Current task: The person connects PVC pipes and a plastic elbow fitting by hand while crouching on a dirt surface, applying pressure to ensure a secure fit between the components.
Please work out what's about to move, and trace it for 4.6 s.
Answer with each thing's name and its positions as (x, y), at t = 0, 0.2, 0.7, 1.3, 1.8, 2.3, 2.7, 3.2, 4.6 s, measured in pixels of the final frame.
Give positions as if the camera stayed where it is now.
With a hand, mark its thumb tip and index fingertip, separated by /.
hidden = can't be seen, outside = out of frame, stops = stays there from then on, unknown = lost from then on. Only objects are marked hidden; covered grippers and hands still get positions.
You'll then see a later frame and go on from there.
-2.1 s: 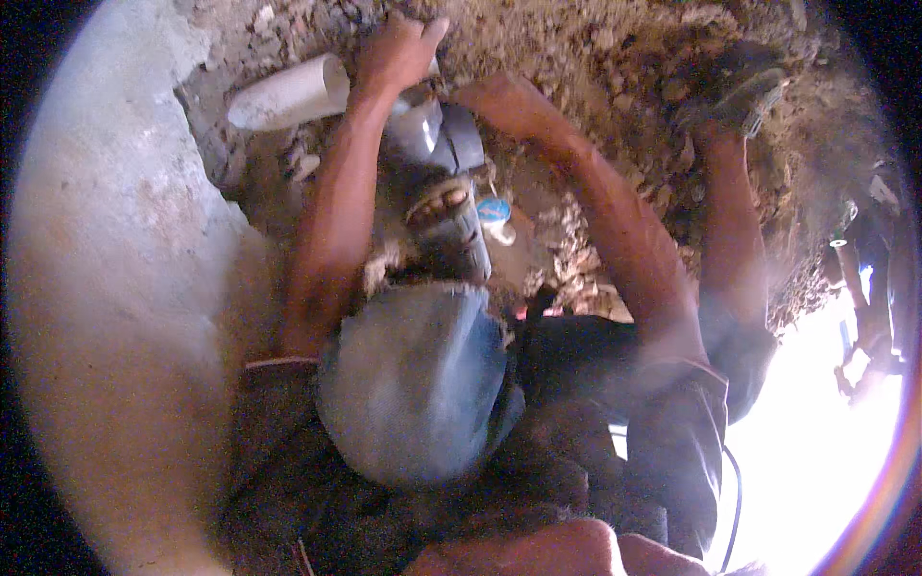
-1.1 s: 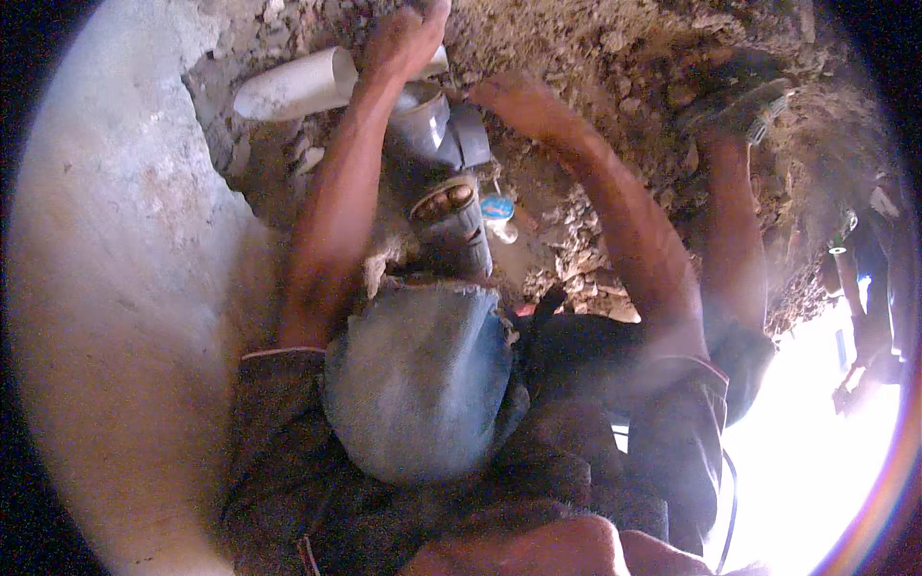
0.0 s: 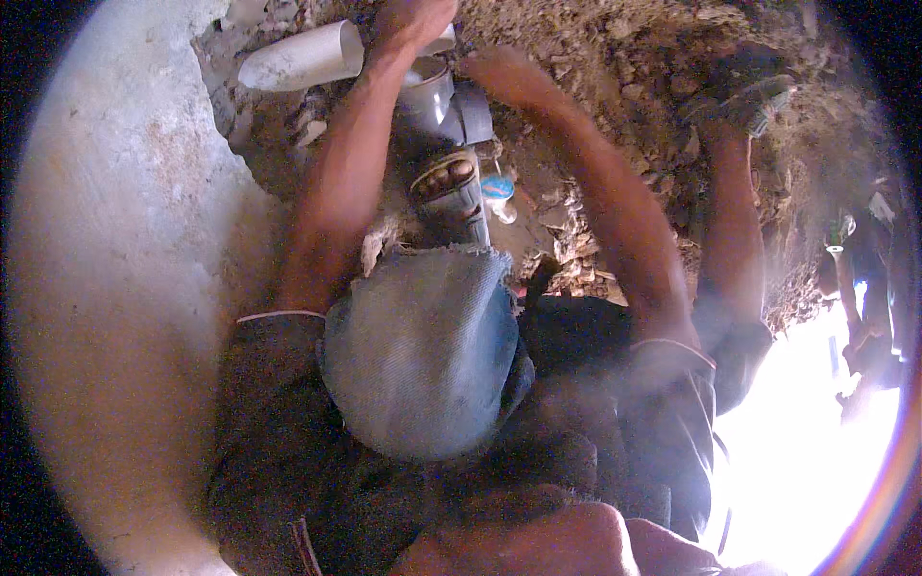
short white PVC pipe ring: (439, 40) (421, 43) (422, 35) (430, 42) (430, 46) (413, 44) (414, 46) (431, 52) (431, 43)
left hand: outside/(417, 2) outside/(407, 4) outside outside outside/(416, 15) outside outside (437, 1)/(420, 16) outside/(409, 9)
right hand: (470, 78)/(464, 73) (467, 78)/(458, 72) (452, 69)/(452, 68) (452, 75)/(454, 76) (466, 84)/(463, 80) (450, 83)/(442, 73) (462, 80)/(458, 72) (453, 87)/(443, 78) (462, 84)/(459, 76)

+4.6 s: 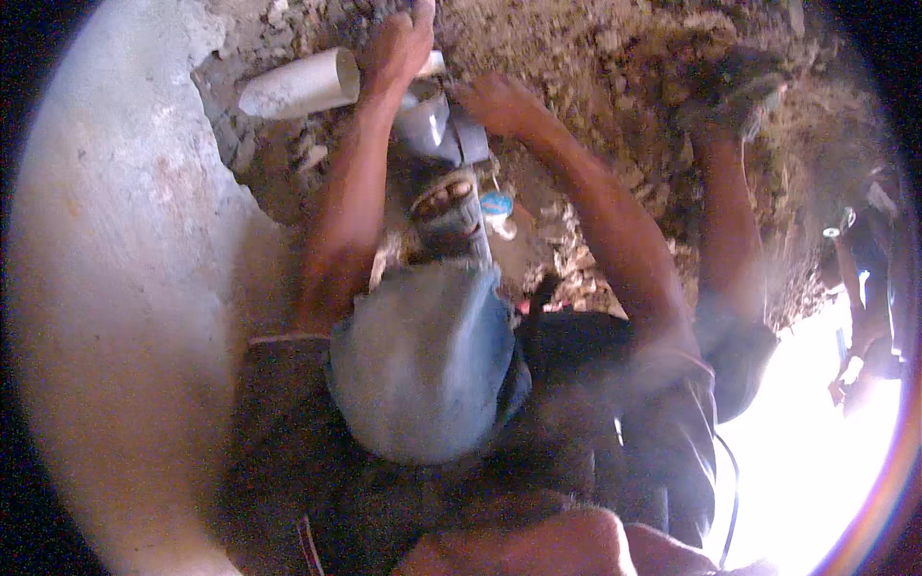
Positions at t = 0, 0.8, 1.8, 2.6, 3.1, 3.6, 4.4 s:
orange hacksaw blade: hidden (434, 89) (454, 89) hidden hidden hidden hidden
left hand: (430, 4)/(407, 29) outside/(403, 27) (429, 0)/(410, 31) (422, 1)/(406, 31) (425, 9)/(410, 35) (428, 4)/(409, 31) outside/(393, 5)

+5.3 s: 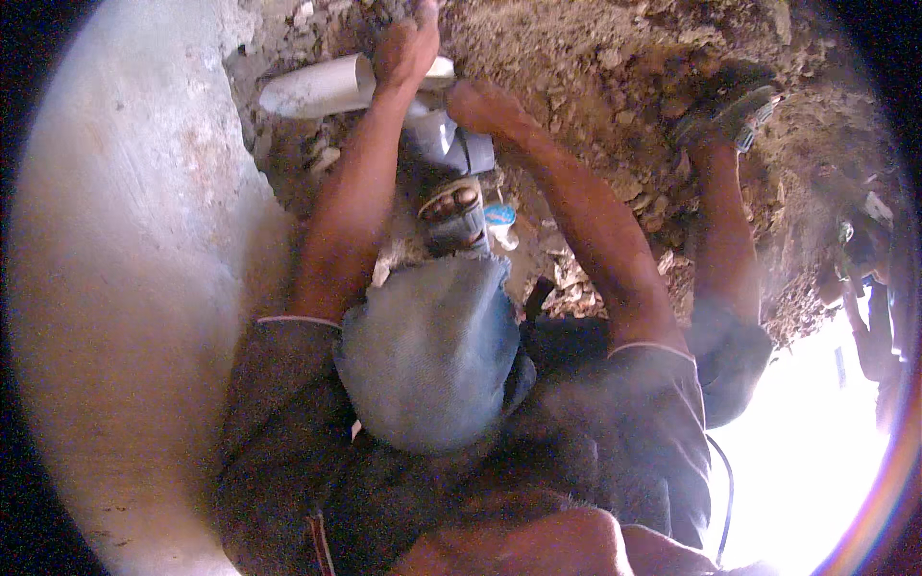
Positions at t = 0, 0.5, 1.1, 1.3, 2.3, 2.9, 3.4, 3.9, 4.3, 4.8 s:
short white PVC pipe ring: (438, 71) (432, 71) (433, 77) (433, 97) (441, 74) (449, 65) (439, 84) (439, 79) (454, 77) (444, 72)
orange hacksaw blade: hidden (470, 104) (445, 92) (455, 96) (509, 119) (516, 110) (471, 98) (469, 109) (462, 97) (476, 101)
left hand: (423, 4)/outside (423, 24)/(408, 12) (434, 15)/(407, 25) (451, 61)/(422, 68) (437, 39)/(420, 63) (475, 28)/(445, 49) (459, 72)/(437, 74) (454, 62)/(435, 67) (475, 65)/(447, 68) (469, 54)/(441, 66)
right hand: (470, 111)/(468, 104) (488, 110)/(484, 99) (471, 106)/(469, 103) (481, 113)/(478, 110) (548, 130)/(555, 110) (539, 127)/(540, 114) (506, 120)/(497, 102) (506, 120)/(481, 103) (489, 116)/(479, 105) (508, 119)/(489, 103)

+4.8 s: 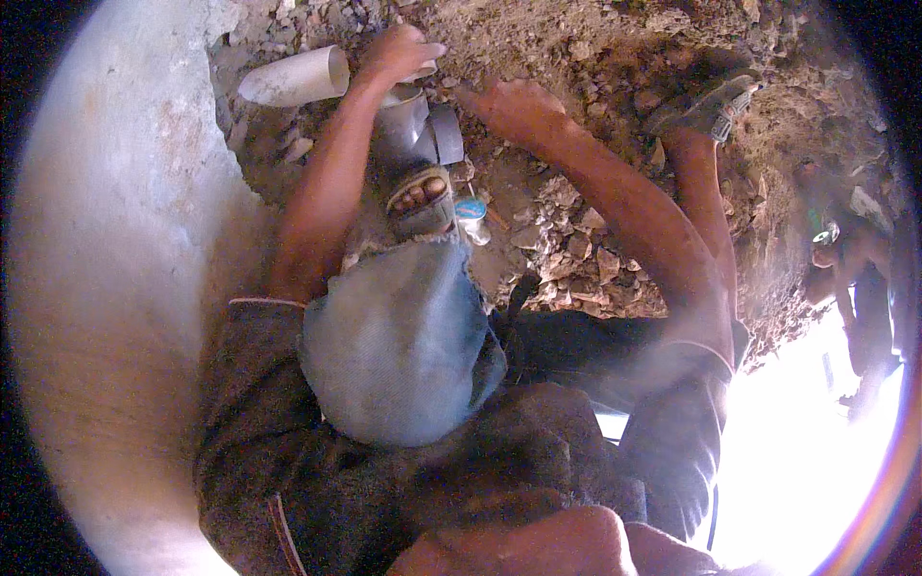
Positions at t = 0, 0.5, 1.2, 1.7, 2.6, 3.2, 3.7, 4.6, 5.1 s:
orange hacksaw blade: (448, 94) (443, 98) (453, 99) (454, 94) (458, 95) (456, 90) (447, 94) (428, 95) (435, 91)
right hand: (479, 111)/(460, 96) (484, 115)/(451, 96) (480, 118)/(447, 97) (480, 108)/(454, 96) (491, 119)/(456, 102) (491, 108)/(459, 90) (470, 114)/(457, 101) (454, 102)/(453, 99) (462, 108)/(460, 105)

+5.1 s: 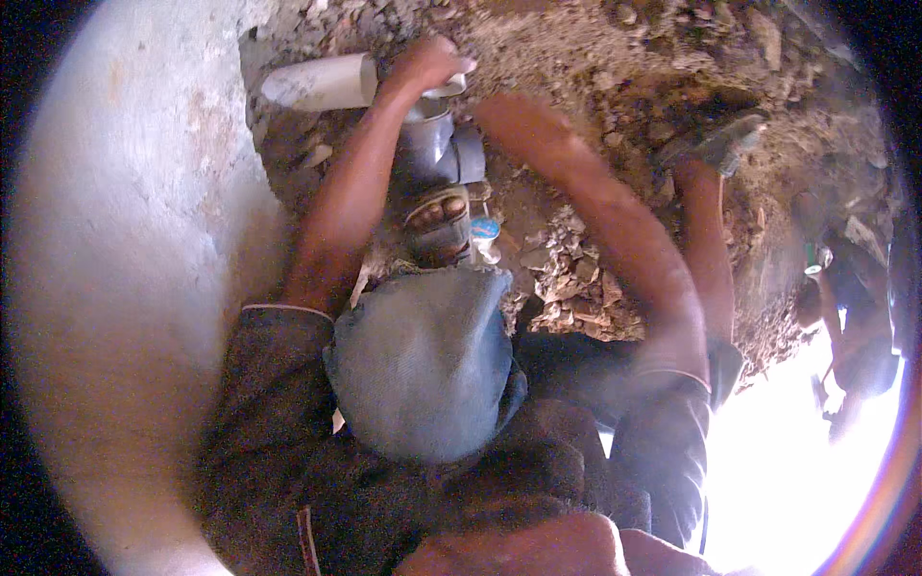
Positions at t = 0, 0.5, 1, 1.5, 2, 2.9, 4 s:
short white PVC pipe ring: (447, 85) (460, 90) (471, 87) (462, 78) (460, 77) (465, 81) (456, 85)
left hand: (485, 70)/(457, 73) (485, 70)/(461, 69) (493, 73)/(477, 69) (483, 72)/(464, 67) stops
right hand: (491, 127)/(488, 124) (475, 117)/(476, 115) (492, 126)/(493, 125) (483, 119)/(484, 116) (482, 125)/(485, 122) (477, 125)/(478, 123) (469, 120)/(472, 118)

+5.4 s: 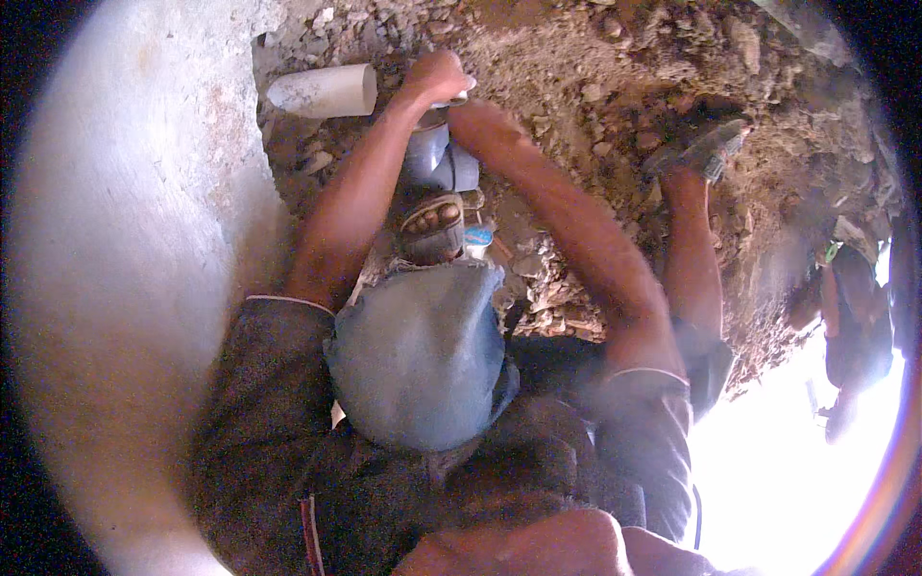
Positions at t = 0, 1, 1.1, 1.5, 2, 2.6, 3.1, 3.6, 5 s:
short white PVC pipe ring: (451, 98) (440, 95) (448, 99) (438, 100) (432, 94) (429, 84) (428, 105) (419, 85) (412, 89)
orange hacksaw blade: hidden (450, 116) (470, 119) (564, 136) (589, 148) stops
left hand: (470, 83)/(451, 83) (465, 82)/(449, 82) (472, 82)/(454, 80) (451, 85)/(430, 93) (406, 74)/(407, 65) (411, 81)/(411, 79) (422, 99)/(429, 79) (413, 91)/(400, 82) (403, 102)/(398, 71)
right hand: (463, 128)/(467, 126) (462, 135)/(462, 132) (462, 128)/(465, 126) (590, 165)/(568, 140) (448, 111)/(450, 65) (421, 93)/(436, 92) (423, 114)/(442, 109) (436, 99)/(433, 74) (418, 92)/(414, 76)

